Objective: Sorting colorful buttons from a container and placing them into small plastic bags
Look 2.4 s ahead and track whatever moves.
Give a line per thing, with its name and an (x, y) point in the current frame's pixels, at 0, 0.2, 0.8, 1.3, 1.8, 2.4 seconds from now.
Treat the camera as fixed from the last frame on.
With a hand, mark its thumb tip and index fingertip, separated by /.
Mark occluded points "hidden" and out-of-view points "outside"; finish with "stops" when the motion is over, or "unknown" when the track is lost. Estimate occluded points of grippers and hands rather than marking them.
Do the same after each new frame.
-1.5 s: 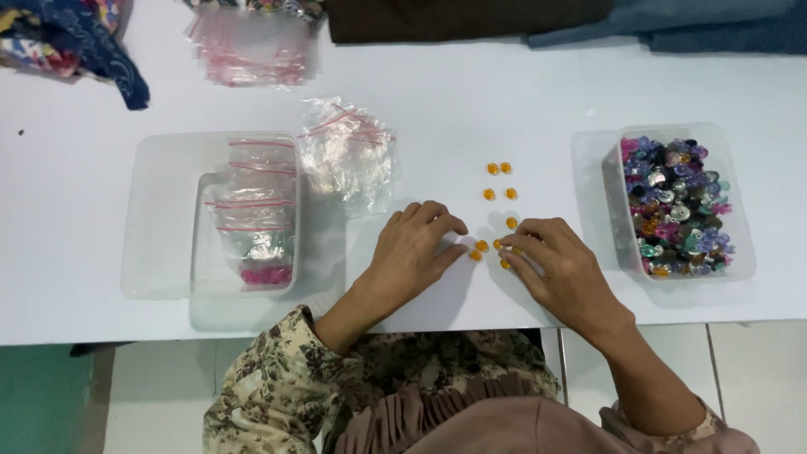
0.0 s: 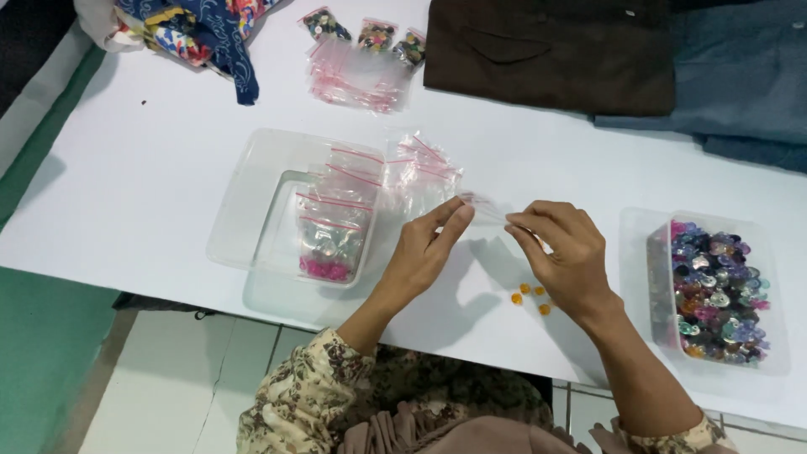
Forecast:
small clear zip bag with red seal: (488, 212) (524, 208) (558, 202) (565, 207) (555, 212) (546, 202)
left hand: (466, 208)/(472, 197) (516, 205)/(512, 204) (542, 202)/(543, 196) (553, 233)/(559, 184) (551, 239)/(563, 192) (547, 224)/(553, 181)
right hand: (512, 225)/(510, 216) (537, 226)/(539, 225) (567, 210)/(577, 199) (555, 223)/(558, 225) (552, 231)/(545, 222) (563, 216)/(562, 199)

